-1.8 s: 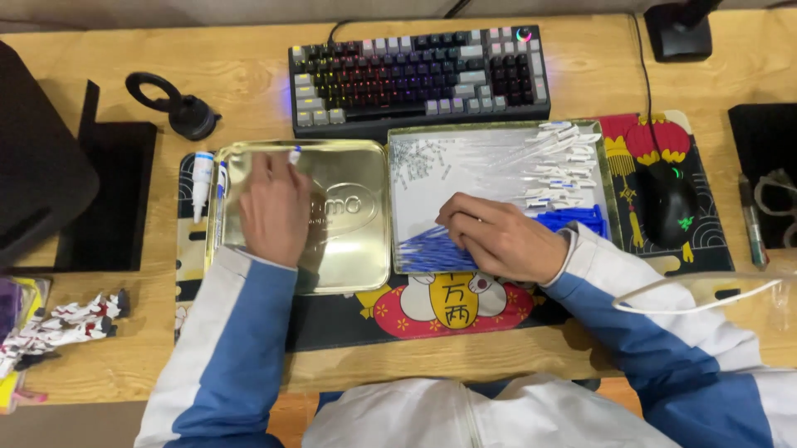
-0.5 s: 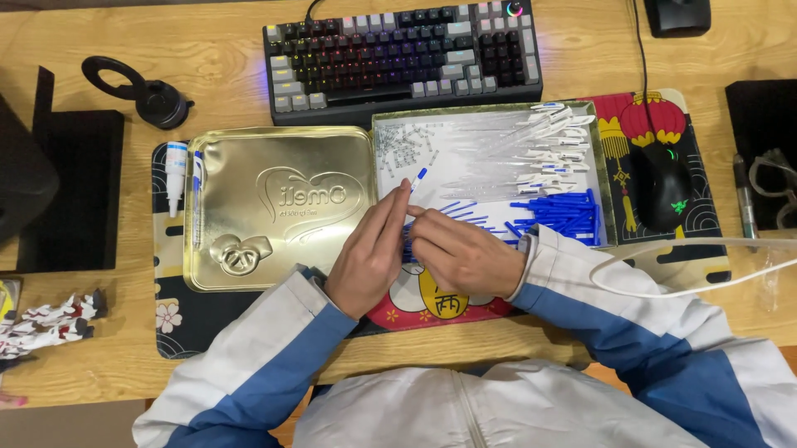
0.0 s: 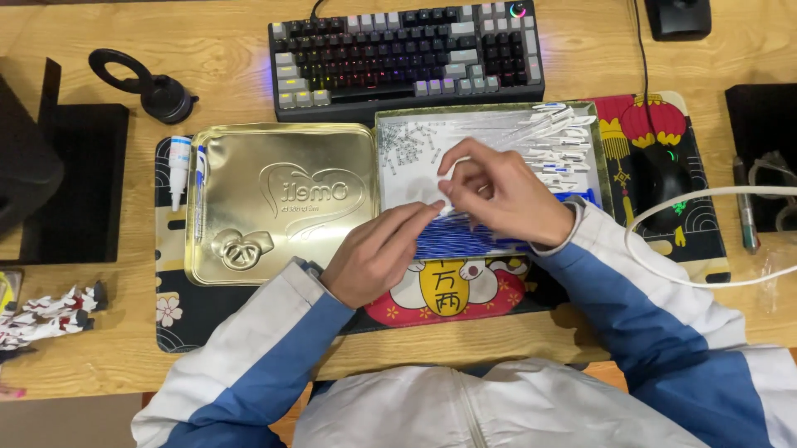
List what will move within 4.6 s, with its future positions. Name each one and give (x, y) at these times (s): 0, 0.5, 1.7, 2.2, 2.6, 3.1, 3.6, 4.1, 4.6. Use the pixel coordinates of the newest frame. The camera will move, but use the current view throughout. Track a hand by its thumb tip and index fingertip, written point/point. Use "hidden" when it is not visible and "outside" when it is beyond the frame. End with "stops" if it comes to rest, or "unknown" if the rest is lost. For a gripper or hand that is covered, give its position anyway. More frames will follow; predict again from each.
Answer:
clear pen barrel with white clip: (443, 205) (449, 215) hidden (446, 216) (451, 205) (457, 199) (463, 192) (528, 180) hidden
blue pen plunger: (445, 188) (463, 209) (578, 216) hidden hidden hidden hidden hidden hidden
left hand: (411, 232)/(438, 206) (411, 237)/(443, 214) (416, 234)/(449, 215) (408, 217)/(431, 219) (394, 202)/(417, 204) (374, 149)/(387, 150) (428, 214)/(453, 185) (421, 209)/(425, 200) (427, 198)/(427, 190)
right hand: (449, 189)/(441, 174) (471, 206)/(460, 208) (571, 227)/(560, 215) (462, 221)/(453, 202) (466, 211)/(459, 207) (472, 239)/(470, 236) (458, 211)/(446, 200) (538, 174)/(533, 171) (535, 178)/(537, 159)

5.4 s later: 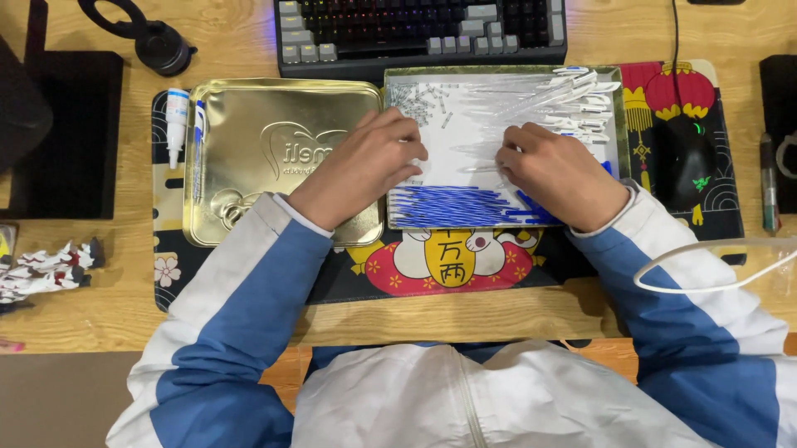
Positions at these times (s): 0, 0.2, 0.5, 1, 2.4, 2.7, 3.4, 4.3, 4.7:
clear pen barrel with white clip: (198, 152) (198, 152) (198, 152) (198, 152) (429, 129) (425, 141) (439, 144) (454, 177) (453, 182)
blue pen plunger: hidden hidden hidden hidden (456, 107) (451, 119) (463, 126) (500, 174) (502, 178)
left hand: (415, 170)/(413, 166) (415, 180)/(408, 176) (404, 150)/(409, 150) (336, 88)/(337, 67) (414, 146)/(435, 109) (414, 161)/(431, 125) (412, 170)/(442, 137) (408, 180)/(453, 162) (423, 194)/(457, 169)
right hand: (508, 165)/(512, 166) (519, 162)/(524, 157) (521, 161)/(524, 151) (485, 173)/(502, 166) (430, 200)/(447, 202) (418, 204)/(433, 207) (446, 159)/(465, 182) (513, 190)/(496, 182) (505, 195)/(512, 190)

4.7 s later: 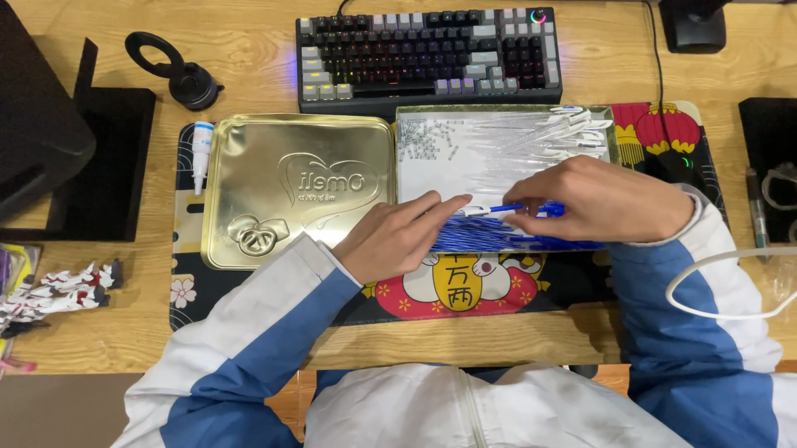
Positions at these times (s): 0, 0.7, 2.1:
blue pen plunger: (509, 208) (550, 195) hidden
left hand: (435, 223)/(467, 200) (432, 214)/(456, 194) (432, 207)/(456, 206)
right hand: (512, 224)/(519, 219) (556, 208)/(541, 192) (470, 221)/(459, 207)

